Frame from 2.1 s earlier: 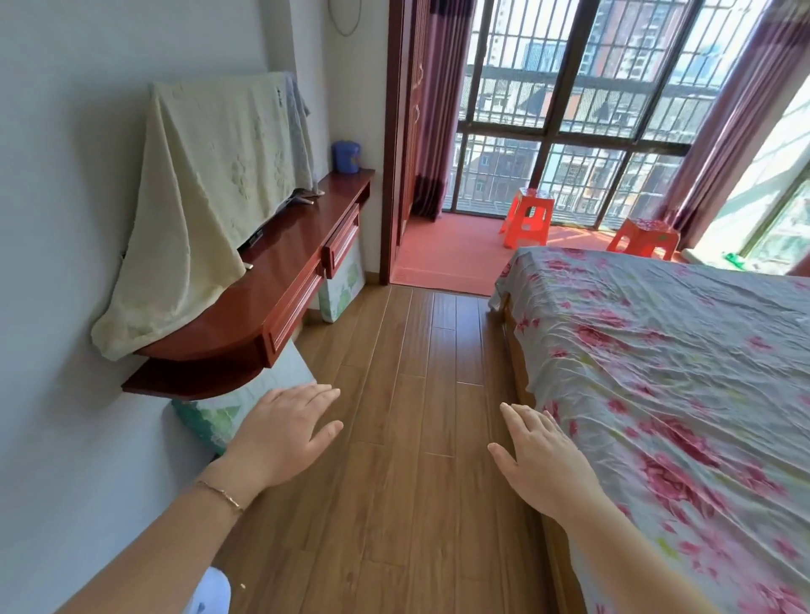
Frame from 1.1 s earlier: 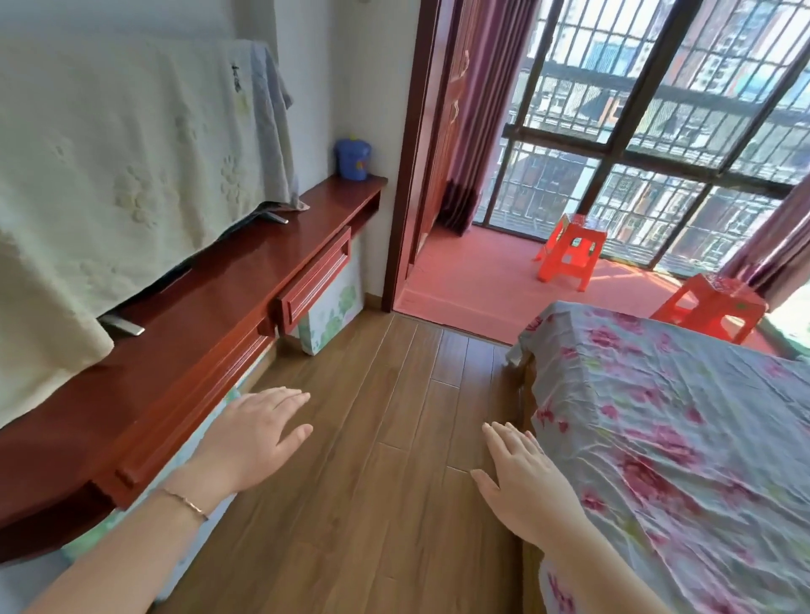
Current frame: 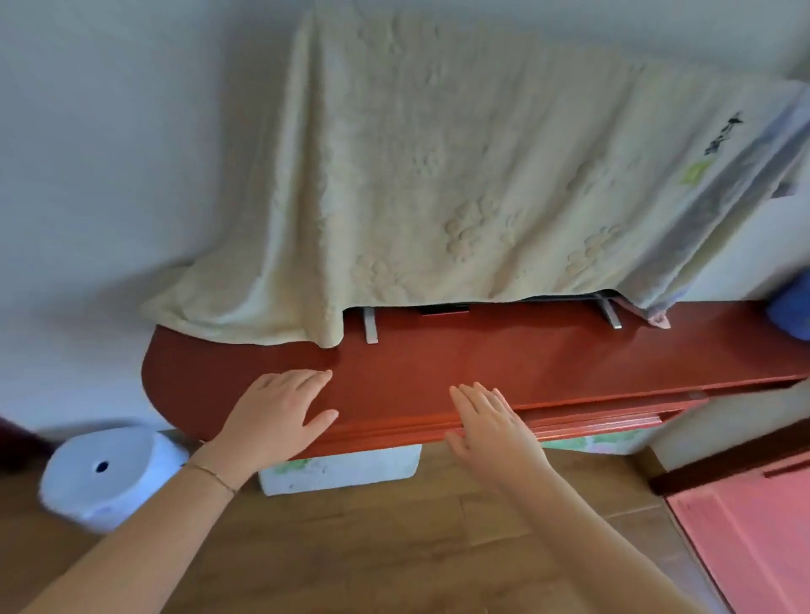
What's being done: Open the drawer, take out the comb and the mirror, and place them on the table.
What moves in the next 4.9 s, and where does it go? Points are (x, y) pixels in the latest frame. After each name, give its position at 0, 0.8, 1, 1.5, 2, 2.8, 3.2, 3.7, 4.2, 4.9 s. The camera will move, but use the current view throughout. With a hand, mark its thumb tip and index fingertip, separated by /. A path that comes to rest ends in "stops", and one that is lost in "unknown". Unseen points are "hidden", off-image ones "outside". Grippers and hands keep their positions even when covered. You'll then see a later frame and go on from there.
red-fronted wooden drawer: (373, 437) (373, 437) (373, 437) (365, 444) (371, 494) (383, 519) stops
yellow hand mirror: hidden hidden hidden hidden (370, 469) (370, 469) (370, 469) (370, 469) (360, 455) (388, 465)
cream comb: hidden hidden hidden hidden (432, 457) (432, 457) (432, 457) (419, 460) (416, 466) (429, 470)
left hand: (336, 409)/(329, 370) (292, 467)/(314, 464) (287, 471)/(303, 475) (288, 469)/(311, 461) (294, 554)/(311, 540) (389, 594)/outside (395, 478)/(398, 472) (375, 484)/(377, 470) (373, 491)/(371, 473) (393, 462)/(384, 469)
right hand: (445, 422)/(450, 375) (413, 442)/(404, 449) (415, 449)/(414, 453) (418, 459)/(416, 447) (433, 536)/(430, 518) (423, 592)/(408, 581) (436, 477)/(422, 470) (420, 484)/(434, 460) (426, 485)/(433, 476) (436, 480)/(425, 473)

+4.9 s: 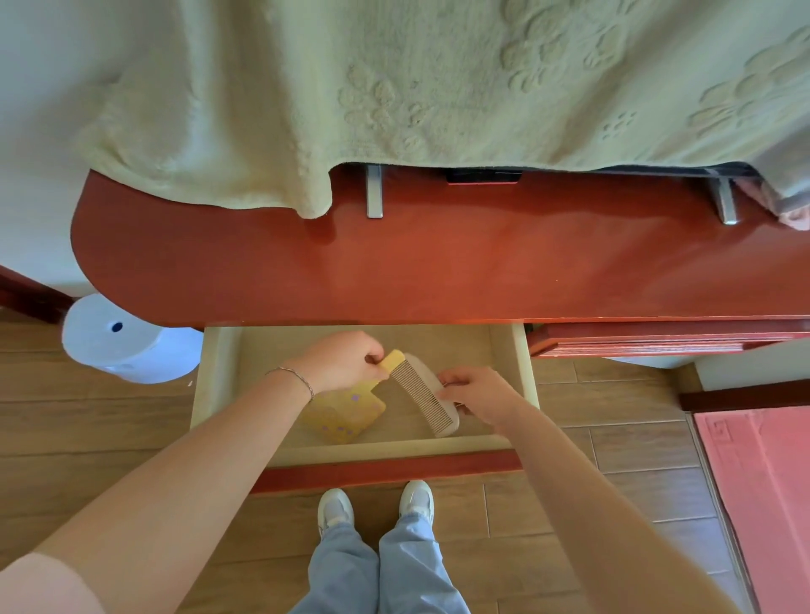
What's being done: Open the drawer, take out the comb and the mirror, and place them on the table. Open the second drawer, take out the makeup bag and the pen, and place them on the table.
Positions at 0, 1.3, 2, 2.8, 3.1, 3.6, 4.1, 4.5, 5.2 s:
red-fronted wooden drawer: (373, 443) (373, 443) (373, 443) (373, 443) (373, 443) (373, 443) (366, 388) (368, 347) (391, 340)
yellow hand mirror: (347, 406) (457, 209) (458, 212) (456, 224) stops
cream comb: (427, 394) (500, 232) (484, 246) (446, 282) stops
left hand: (389, 369)/(377, 375) (404, 216)/(400, 221) (402, 230)/(407, 224) (381, 252)/(384, 236) (408, 358)/(393, 300) (356, 499)/(356, 393) (351, 441)/(341, 340) (344, 369)/(332, 292) (391, 355)/(394, 291)
right hand: (441, 394)/(428, 385) (504, 247)/(500, 238) (494, 248)/(485, 237) (474, 265)/(470, 245) (430, 385)/(438, 323) (423, 477)/(422, 381) (422, 418)/(438, 329) (422, 360)/(438, 286) (457, 346)/(476, 292)

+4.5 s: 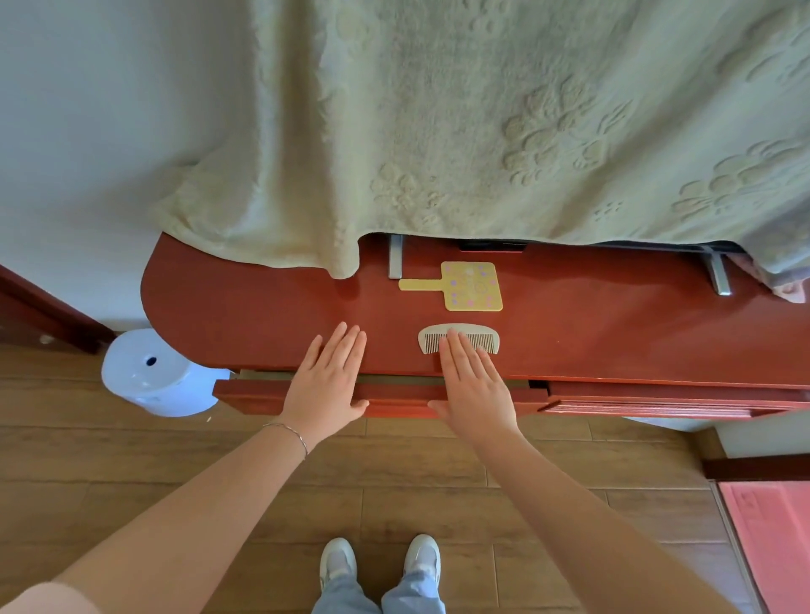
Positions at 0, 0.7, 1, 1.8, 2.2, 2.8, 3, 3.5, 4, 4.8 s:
red-fronted wooden drawer: (382, 394) (404, 387) stops
red-fronted wooden drawer: (671, 400) (671, 400) (671, 400) (671, 400) (671, 400) (671, 400) (671, 400) (671, 400) (651, 402) (675, 465)
left hand: (360, 413)/(354, 342) (403, 403)/(409, 344) (498, 443)/(520, 391) (640, 477)/(671, 429) (643, 421)/(660, 372) (639, 388)/(640, 340) (632, 395)/(620, 354) (600, 439)/(588, 428) (556, 413)/(562, 407) (577, 511)/(574, 507)
right hand: (432, 409)/(449, 342) (465, 398)/(483, 349) (592, 480)/(628, 441) (807, 596)/outside (804, 488)/outside (748, 401)/(740, 356) (766, 400)/(741, 366) (724, 443)/(703, 438) (695, 422)/(701, 414) (733, 513)/(744, 505)

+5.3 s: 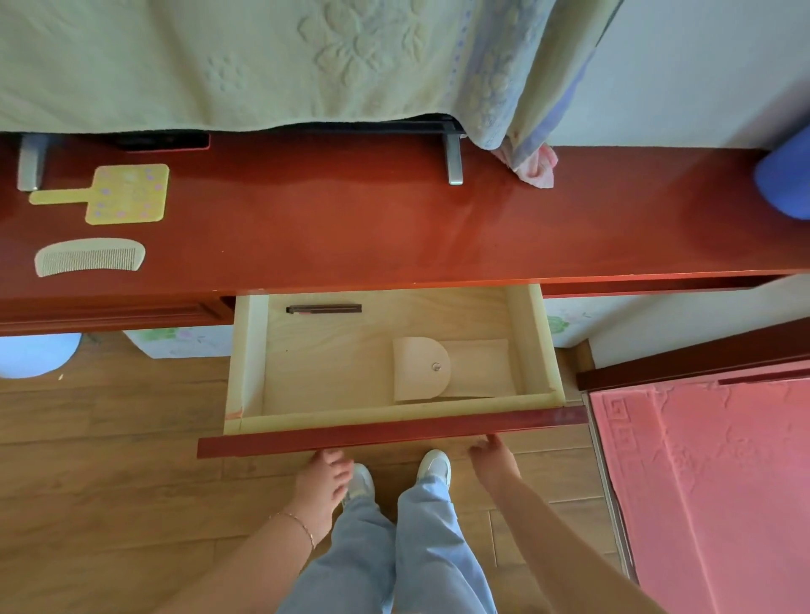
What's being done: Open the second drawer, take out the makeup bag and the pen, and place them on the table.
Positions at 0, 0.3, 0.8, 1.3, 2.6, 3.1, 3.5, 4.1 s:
beige makeup pouch: (452, 368) (452, 368) (452, 368) (448, 366) (284, 195) (274, 176) stops
dark brown pen: (324, 309) (324, 309) (324, 309) (324, 309) (324, 309) (324, 309) (324, 309) (319, 382)
left hand: (334, 457)/(349, 451) (450, 443)/(464, 457) (393, 343)/(396, 344) (394, 367)/(402, 371) (215, 196)/(221, 192) (215, 180)/(224, 176) (337, 339)/(339, 346) (323, 401)/(328, 399)
right hand: (482, 446)/(486, 430) (489, 468)/(479, 451) (480, 341)/(489, 317) (487, 354)/(499, 356) (364, 192)/(347, 175) (341, 182)/(334, 164) (365, 314)/(349, 318) (376, 307)/(372, 310)

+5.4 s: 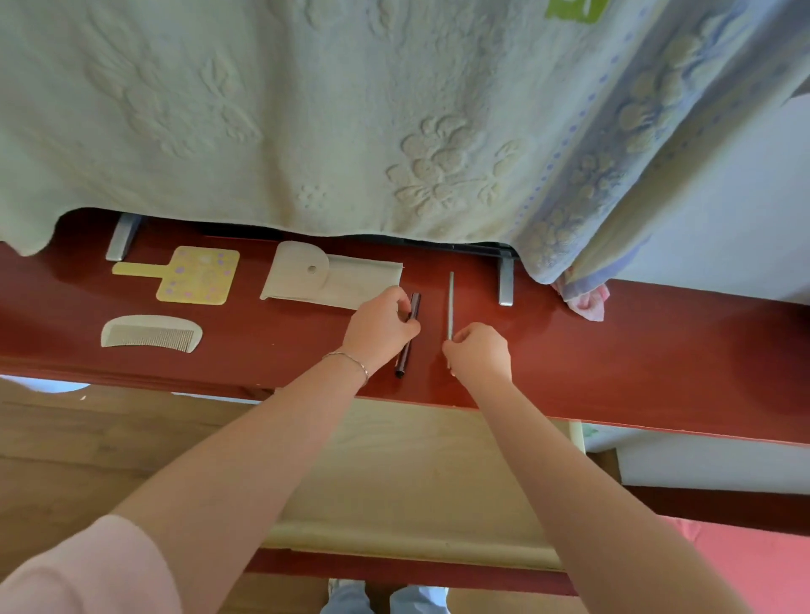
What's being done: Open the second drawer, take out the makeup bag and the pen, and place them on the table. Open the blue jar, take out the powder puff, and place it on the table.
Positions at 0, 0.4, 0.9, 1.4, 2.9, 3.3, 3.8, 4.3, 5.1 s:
dark brown pen: (408, 334) (427, 327) (427, 322) (427, 322) (427, 322) (427, 322) (427, 322) (427, 322) hidden
left hand: (414, 320)/(408, 313) (431, 308)/(425, 301) (427, 380)/(420, 346) (364, 587)/(404, 483) (395, 430)/(398, 386) (570, 480)/(583, 430) (733, 544)/(729, 487) (805, 496)/(795, 448) outside
right hand: (449, 344)/(450, 345) (450, 347)/(456, 345) (446, 425)/(461, 374) (423, 579)/(426, 466) (454, 426)/(482, 383) (654, 541)/(702, 518) outside outside outside

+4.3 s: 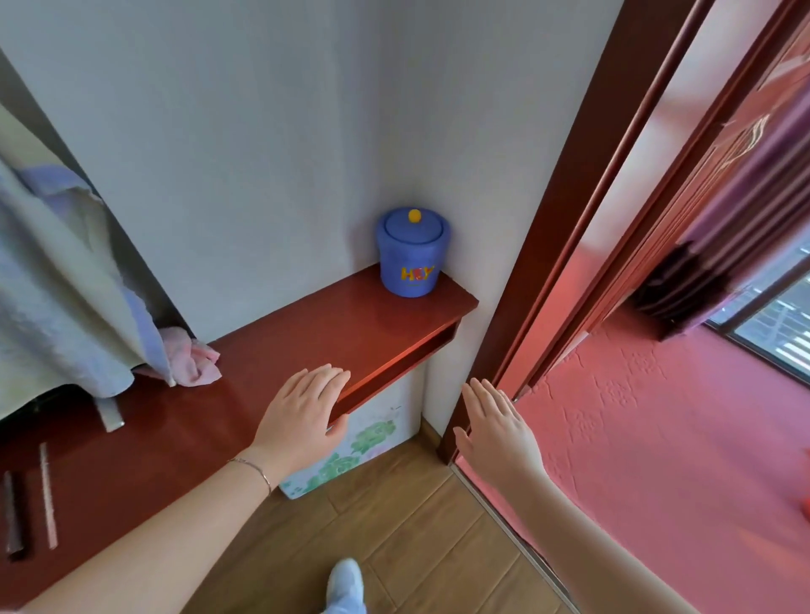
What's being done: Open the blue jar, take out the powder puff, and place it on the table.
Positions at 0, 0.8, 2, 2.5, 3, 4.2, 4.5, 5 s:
blue jar lid with yellow knob: (414, 225) (414, 225) (425, 178) (447, 179) (445, 182) (408, 223) (409, 224) (406, 211)
round white powder puff: hidden hidden (419, 233) (421, 235) (423, 236) (325, 323) stops
left hand: (342, 413)/(340, 382) (372, 267)/(371, 250) (395, 221)/(393, 217) (423, 240)/(417, 250) (426, 220)/(419, 229) (312, 306)/(318, 305) (307, 309)/(312, 311) (302, 308)/(300, 309)
right hand: (454, 419)/(464, 373) (434, 256)/(446, 226) (436, 170)/(432, 171) (459, 173)/(456, 167) (456, 177)/(453, 171) (414, 216)/(415, 212) (416, 217)/(416, 214) (380, 235)/(380, 221)

